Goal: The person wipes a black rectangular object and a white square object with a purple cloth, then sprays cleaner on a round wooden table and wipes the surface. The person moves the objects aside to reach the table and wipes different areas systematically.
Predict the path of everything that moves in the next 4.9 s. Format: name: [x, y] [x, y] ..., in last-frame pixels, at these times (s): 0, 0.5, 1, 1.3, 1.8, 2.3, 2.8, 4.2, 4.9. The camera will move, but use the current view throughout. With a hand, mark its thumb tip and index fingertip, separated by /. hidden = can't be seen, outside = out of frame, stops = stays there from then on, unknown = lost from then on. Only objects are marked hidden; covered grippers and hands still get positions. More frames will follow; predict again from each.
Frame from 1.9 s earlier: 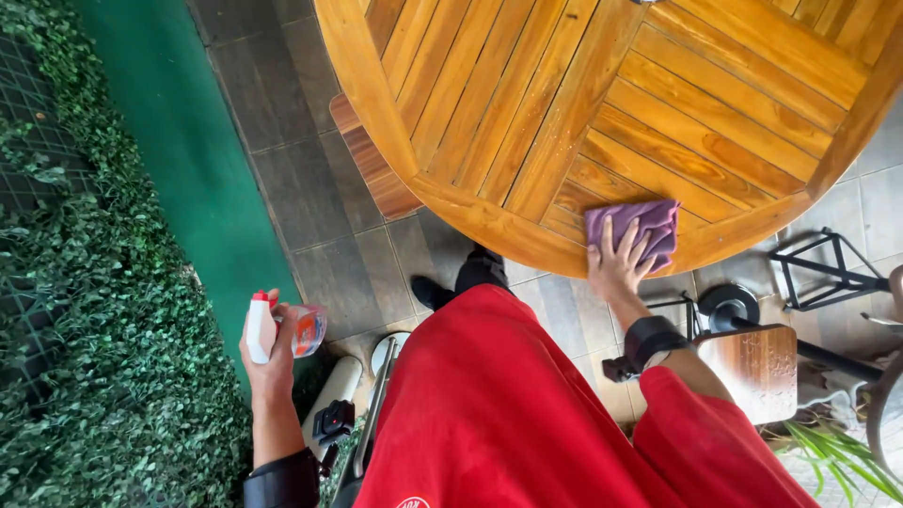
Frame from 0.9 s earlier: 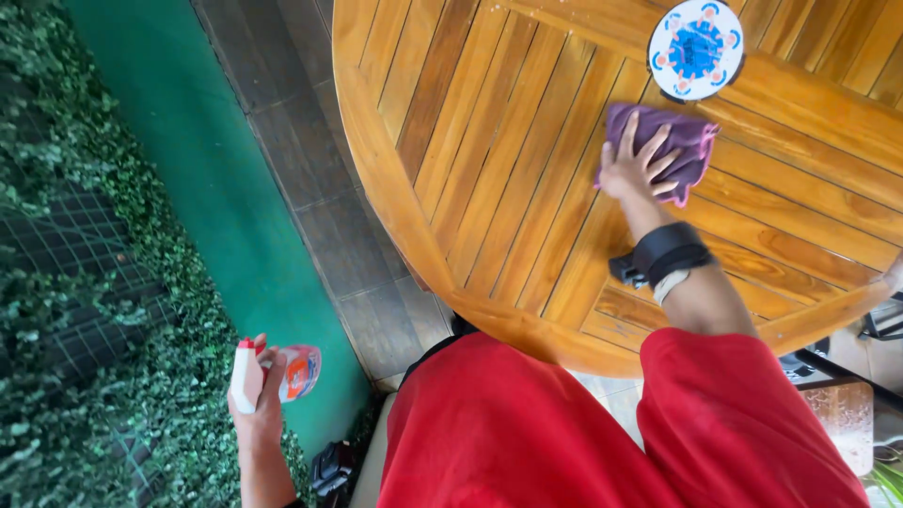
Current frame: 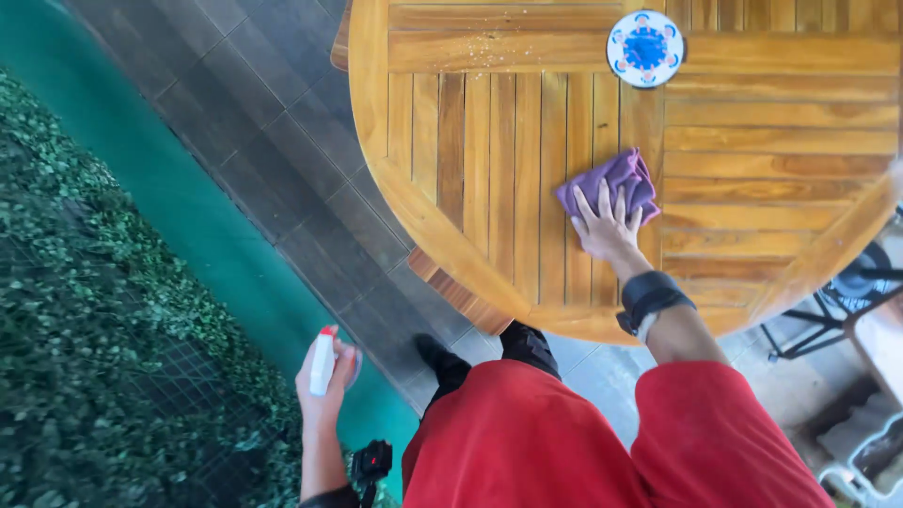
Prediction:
purple cloth: [611, 193] [588, 305] [542, 238] [597, 174] [650, 73] [588, 99] [486, 228] [544, 105] [591, 22]
spray bottle with white and red nozzle: [332, 363] [299, 326] [308, 284] [352, 212] [290, 67] [223, 81] [166, 30] outside outside
left hand: [350, 352]/[334, 331] [317, 312]/[301, 288] [332, 283]/[325, 263] [385, 226]/[391, 208] [322, 77]/[317, 50] [240, 81]/[243, 61] [185, 29]/[192, 9] outside outside
right hand: [574, 222]/[576, 190] [548, 319]/[561, 290] [503, 243]/[518, 217] [556, 175]/[575, 150] [614, 54]/[640, 40] [545, 113]/[569, 87] [449, 220]/[480, 209] [516, 80]/[553, 79] [557, 7]/outside

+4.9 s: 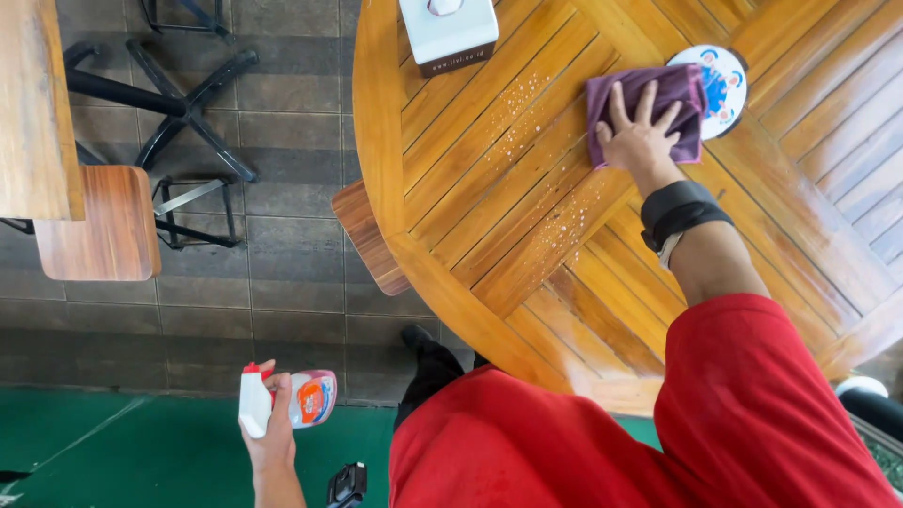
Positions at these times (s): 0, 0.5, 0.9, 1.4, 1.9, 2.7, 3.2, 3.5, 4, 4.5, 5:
purple cloth: [645, 116] [573, 304] [522, 349] [501, 247] [642, 162] [567, 117] [452, 250] [428, 245] [446, 172] [589, 129] [622, 40]
spray bottle with white and red nozzle: [286, 401] [222, 393] [174, 405] [191, 356] [313, 169] [369, 78] [356, 54] outside outside outside outside
white and black square tissue box: [449, 28] [449, 28] [449, 28] [449, 28] [449, 28] [435, 19] outside outside outside outside outside
left hand: [287, 381]/[271, 366] [233, 377]/[224, 356] [186, 384]/[176, 363] [207, 338]/[181, 307] [335, 177]/[319, 98] [388, 96]/[425, 15] [366, 65]/outside [268, 17]/outside outside outside outside
right hand: [596, 128]/[614, 87] [531, 314]/[551, 282] [481, 343]/[506, 319] [457, 226]/[492, 202] [605, 134]/[646, 121] [513, 122]/[535, 84] [407, 242]/[437, 221] [389, 220]/[423, 207] [405, 139]/[445, 126] [572, 80]/[618, 92] outside

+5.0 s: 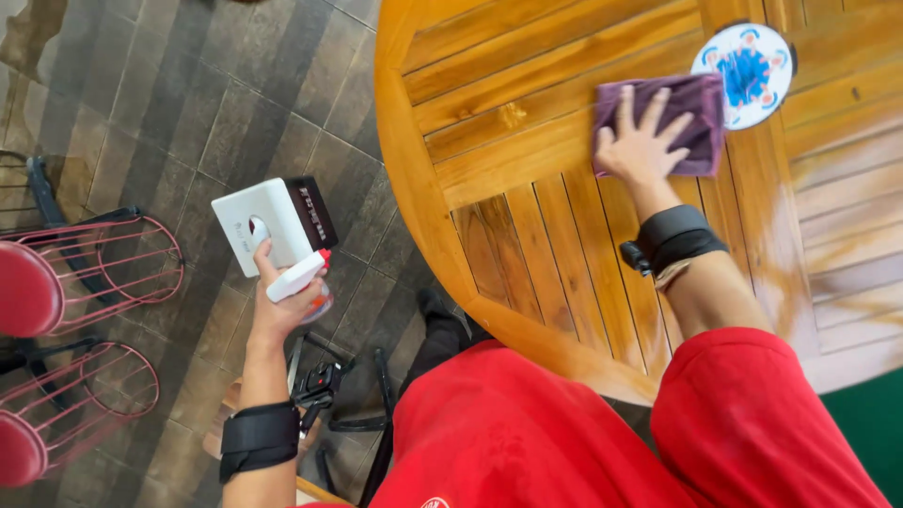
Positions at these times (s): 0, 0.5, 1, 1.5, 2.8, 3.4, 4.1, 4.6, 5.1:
purple cloth: [659, 127] [602, 278] [556, 340] [443, 230] [668, 421] [703, 306] [296, 167] outside outside
spray bottle with white and red nozzle: [303, 289] [302, 242] [269, 248] [249, 252] [660, 157] [529, 122] [173, 192] outside outside
white and black square tissue box: [272, 224] [283, 168] [260, 174] [249, 176] [720, 108] [710, 125] [710, 125] [710, 125] hidden
left hand: [319, 281]/[272, 242] [315, 236]/[283, 188] [283, 245]/[257, 192] [267, 251]/[242, 195] [672, 188]/[721, 105] [558, 120]/[558, 93] [203, 192]/[192, 161] outside outside
right hand: [600, 133]/[627, 86] [553, 301]/[566, 266] [510, 363]/[518, 333] [405, 271]/[399, 246] [698, 443]/[700, 423] [721, 299]/[726, 290] [328, 159]/[311, 153] outside outside

